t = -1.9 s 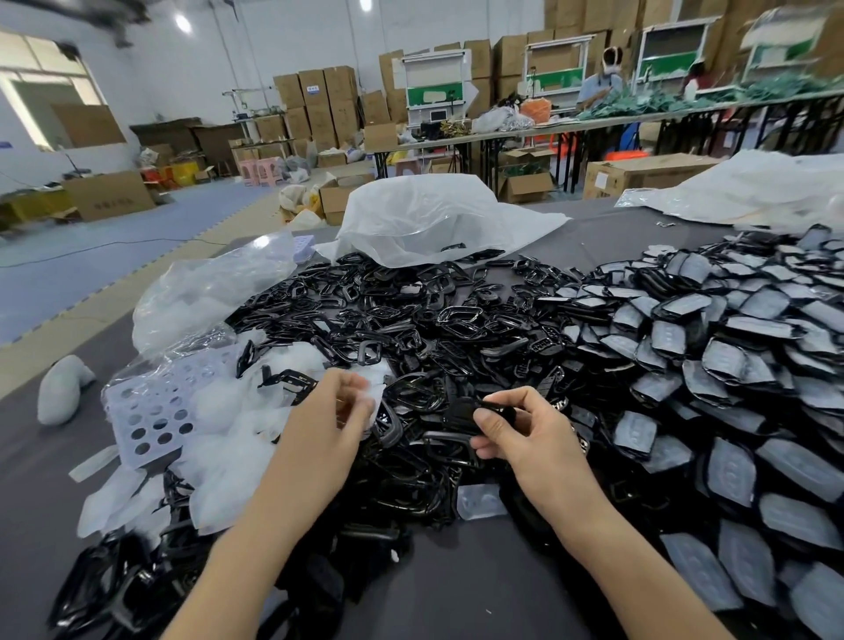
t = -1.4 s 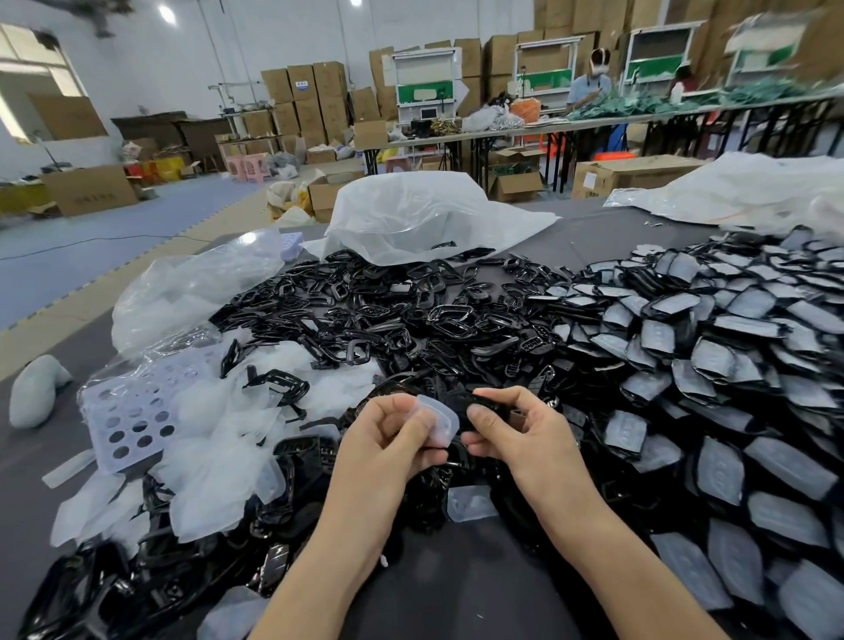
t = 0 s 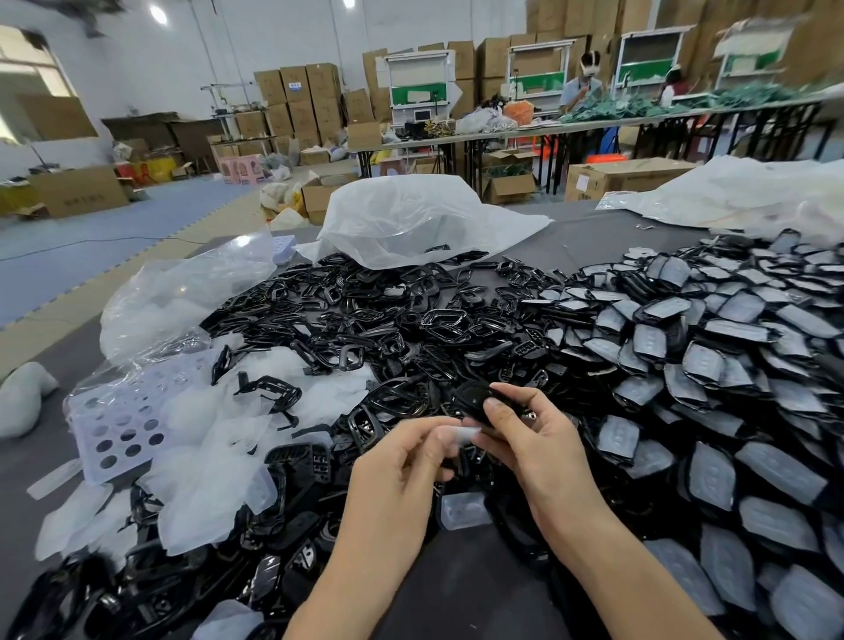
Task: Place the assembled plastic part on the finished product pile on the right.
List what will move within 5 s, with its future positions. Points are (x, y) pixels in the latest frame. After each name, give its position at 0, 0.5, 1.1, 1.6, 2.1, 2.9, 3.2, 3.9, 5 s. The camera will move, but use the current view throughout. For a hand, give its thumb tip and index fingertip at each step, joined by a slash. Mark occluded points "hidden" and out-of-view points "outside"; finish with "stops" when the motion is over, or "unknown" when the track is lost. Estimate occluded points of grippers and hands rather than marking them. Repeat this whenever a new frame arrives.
black plastic key fob shell: (483, 402) (459, 422) (467, 421) (473, 424) (461, 423) (467, 425) (464, 420) (476, 437) (473, 432)
translucent silicone button pad: (459, 434) (443, 433) (446, 422) (455, 424) (446, 427) (450, 429) (449, 424) (463, 441) (466, 433)
left hand: (444, 428)/(471, 424) (428, 426)/(431, 425) (421, 426)/(428, 405) (421, 425)/(440, 410) (431, 432)/(436, 424) (425, 437)/(447, 420) (430, 431)/(445, 425) (441, 444)/(462, 433) (437, 435)/(457, 413)
right hand: (486, 403)/(485, 388) (453, 423)/(448, 409) (448, 427)/(449, 407) (452, 424)/(455, 411) (455, 416)/(443, 407) (448, 429)/(444, 410) (458, 415)/(448, 405) (445, 433)/(454, 428) (456, 423)/(446, 406)

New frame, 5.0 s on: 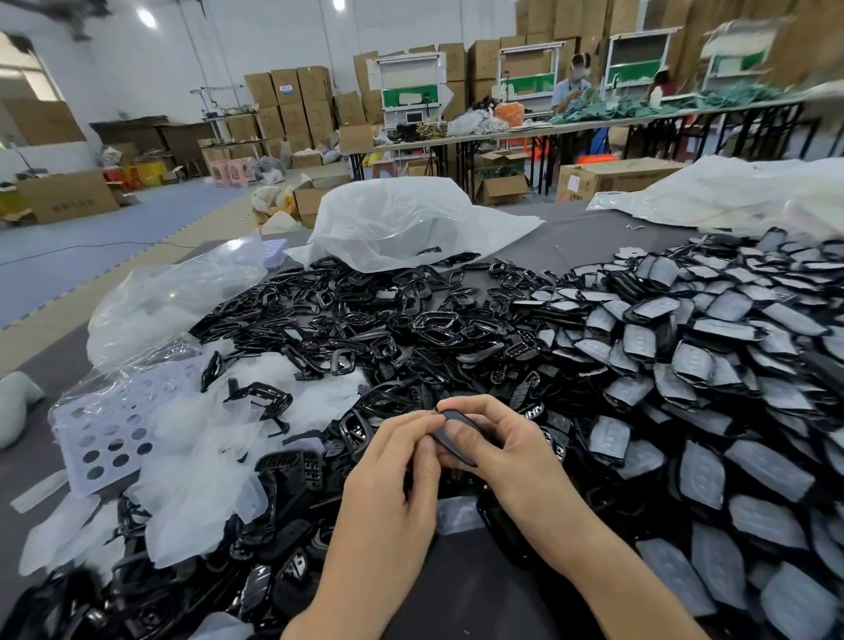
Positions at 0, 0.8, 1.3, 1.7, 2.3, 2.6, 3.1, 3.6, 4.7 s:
black plastic key fob shell: (464, 435) (470, 427) (466, 429) (468, 435) (477, 431) (462, 449) (458, 442) (432, 434) hidden
translucent silicone button pad: (458, 437) (466, 428) (462, 429) (462, 436) (477, 434) (462, 455) (455, 445) (428, 434) hidden
left hand: (427, 439)/(448, 417) (430, 454)/(447, 408) (426, 441)/(436, 403) (429, 445)/(457, 420) (441, 467)/(479, 447) (416, 465)/(445, 445) (420, 435)/(434, 417) (399, 428)/(408, 426) (349, 449)/(346, 430)
right hand: (447, 427)/(437, 410) (454, 417)/(448, 403) (450, 421)/(443, 407) (453, 420)/(442, 409) (468, 409)/(461, 401) (452, 424)/(442, 418) (449, 424)/(439, 417) (438, 434)/(417, 412) (395, 399)/(408, 375)

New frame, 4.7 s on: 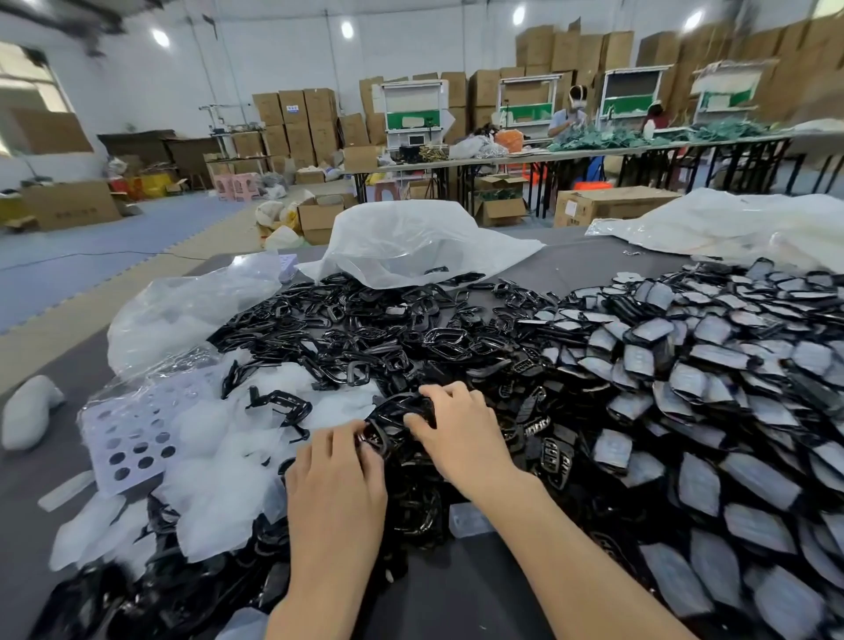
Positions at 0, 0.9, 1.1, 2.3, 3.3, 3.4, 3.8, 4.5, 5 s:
black plastic button insert: hidden (529, 413) (525, 411) (513, 416) (450, 430) (450, 432) (457, 431) (485, 417) (457, 424)
black plastic key fob frame: hidden hidden hidden (436, 450) (440, 433) (441, 434) (450, 432) (485, 417) (457, 424)
translucent silicone button pad: hidden hidden hidden hidden hidden hidden hidden (357, 400) (396, 414)
left hand: (367, 456)/(364, 437) (406, 466)/(425, 429) (426, 444)/(434, 414) (454, 448)/(449, 434) (444, 429)/(446, 408) (446, 433)/(449, 400) (444, 439)/(456, 421) (355, 405)/(350, 414) (443, 431)/(453, 417)
right hand: (409, 409)/(420, 387) (520, 401)/(516, 375) (516, 404)/(519, 384) (503, 410)/(501, 395) (468, 428)/(456, 409) (467, 428)/(454, 410) (456, 437)/(450, 422) (487, 414)/(487, 402) (469, 426)/(461, 412)

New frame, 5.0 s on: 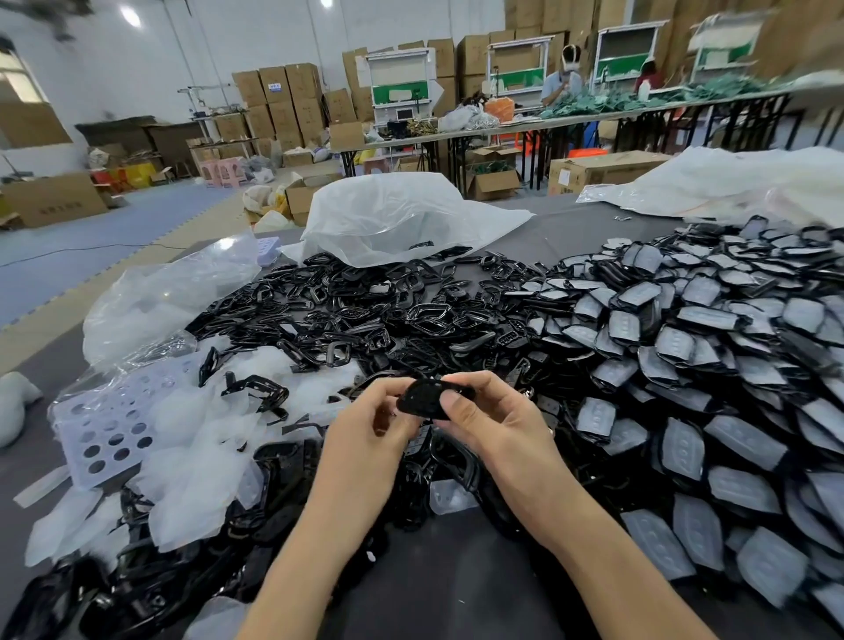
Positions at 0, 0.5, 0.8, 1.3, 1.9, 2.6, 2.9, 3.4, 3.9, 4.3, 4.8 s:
black plastic button insert: (434, 399) (449, 384) (437, 400) (457, 389) (420, 411) (438, 411) (440, 412) (456, 428) (457, 427) (474, 430) (477, 421)
black plastic key fob frame: (434, 399) (449, 384) (437, 400) (457, 389) (420, 411) (441, 409) (442, 411) (458, 427) (459, 426) (474, 430) (477, 421)
translucent silicone button pad: (375, 392) (427, 408) (431, 439) (447, 430) (410, 412) (428, 412) (432, 414) (449, 430) (450, 429) (473, 434) (476, 423)
left hand: (421, 406)/(430, 392) (415, 412)/(423, 384) (428, 417)/(440, 426) (429, 417)/(438, 412) (400, 402)/(399, 384) (413, 417)/(423, 413) (410, 415)/(427, 411) (423, 426)/(449, 405) (426, 421)/(442, 414) (440, 441)/(462, 417) (421, 422)/(446, 402)
right hand: (445, 400)/(437, 386) (461, 388)/(455, 374) (447, 401)/(437, 387) (458, 396)/(463, 385) (432, 404)/(423, 401) (436, 409)/(434, 395) (447, 403)/(436, 397) (432, 420)/(435, 413) (432, 417)/(424, 412) (447, 405)/(479, 418) (457, 399)/(484, 413)

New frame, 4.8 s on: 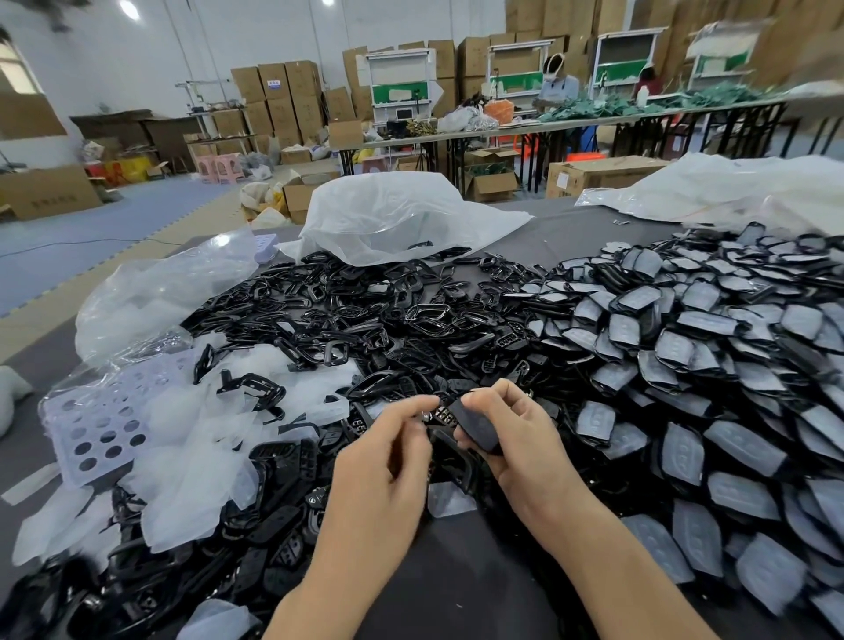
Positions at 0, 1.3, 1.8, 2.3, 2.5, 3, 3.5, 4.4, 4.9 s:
black plastic button insert: (476, 424) (437, 423) hidden hidden hidden hidden hidden hidden hidden
black plastic key fob frame: (476, 424) (440, 425) hidden hidden hidden hidden hidden hidden hidden
translucent silicone button pad: (475, 425) (432, 422) hidden hidden hidden hidden hidden hidden hidden
black plastic button insert: hidden hidden hidden (366, 389) (394, 394) (476, 410) (473, 396) (428, 401) (428, 405)
black plastic key fob frame: hidden hidden hidden hidden hidden hidden (384, 386) (415, 401) (418, 413)
left hand: (420, 424)/(446, 403) (403, 410)/(416, 405) (414, 429)/(416, 400) (334, 420)/(336, 399) (327, 429)/(322, 402) (376, 428)/(381, 394) (384, 382)/(386, 379) (395, 404)/(401, 391) (414, 439)/(429, 403)
right hand: (456, 401)/(483, 415) (431, 431)/(432, 415) (541, 326)/(568, 288) (366, 390)/(372, 367) (374, 384)/(386, 376) (467, 384)/(477, 374) (455, 390)/(464, 366) (445, 398)/(443, 386) (442, 400)/(430, 388)

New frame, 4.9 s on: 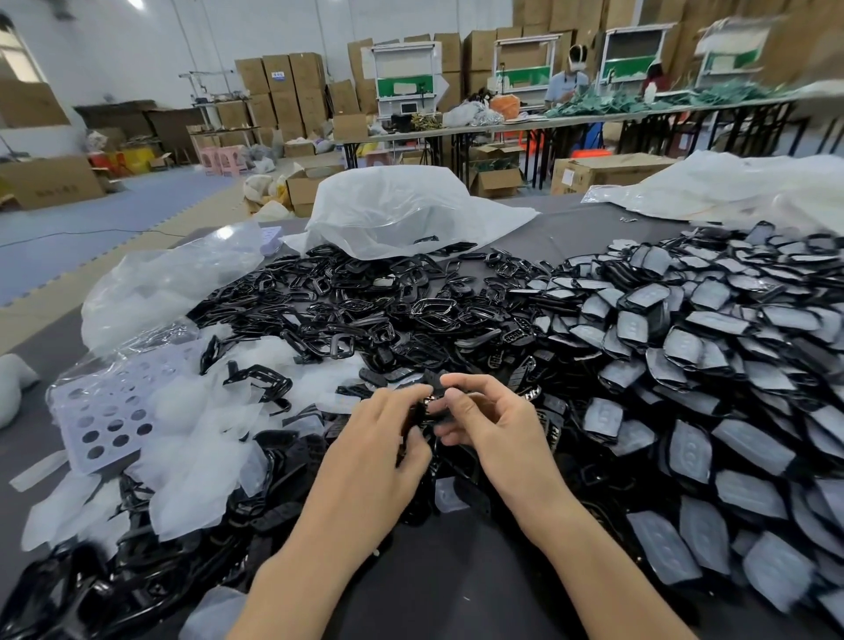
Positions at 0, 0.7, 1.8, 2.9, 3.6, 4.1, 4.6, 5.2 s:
black plastic button insert: (437, 399) (420, 409) (458, 391) (449, 377) (469, 376) (446, 394) (427, 407) (436, 404)
black plastic key fob frame: (426, 406) (412, 411) (458, 391) (449, 377) (469, 376) (446, 394) (431, 405) (440, 403)
translucent silicone button pad: hidden hidden (371, 415) (424, 422) (441, 409) (431, 414) (416, 409) (430, 406)
left hand: (422, 432)/(438, 397) (409, 405)/(412, 385) (366, 414)/(357, 390) (433, 415)/(443, 401) (437, 427)/(455, 392) (420, 408)/(418, 408) (409, 408)/(407, 395) (410, 408)/(421, 403)
right hand: (449, 394)/(438, 382) (437, 403)/(425, 391) (463, 391)/(468, 384) (459, 387)/(461, 376) (476, 381)/(484, 370) (440, 401)/(447, 388) (427, 406)/(433, 394) (438, 395)/(431, 391)

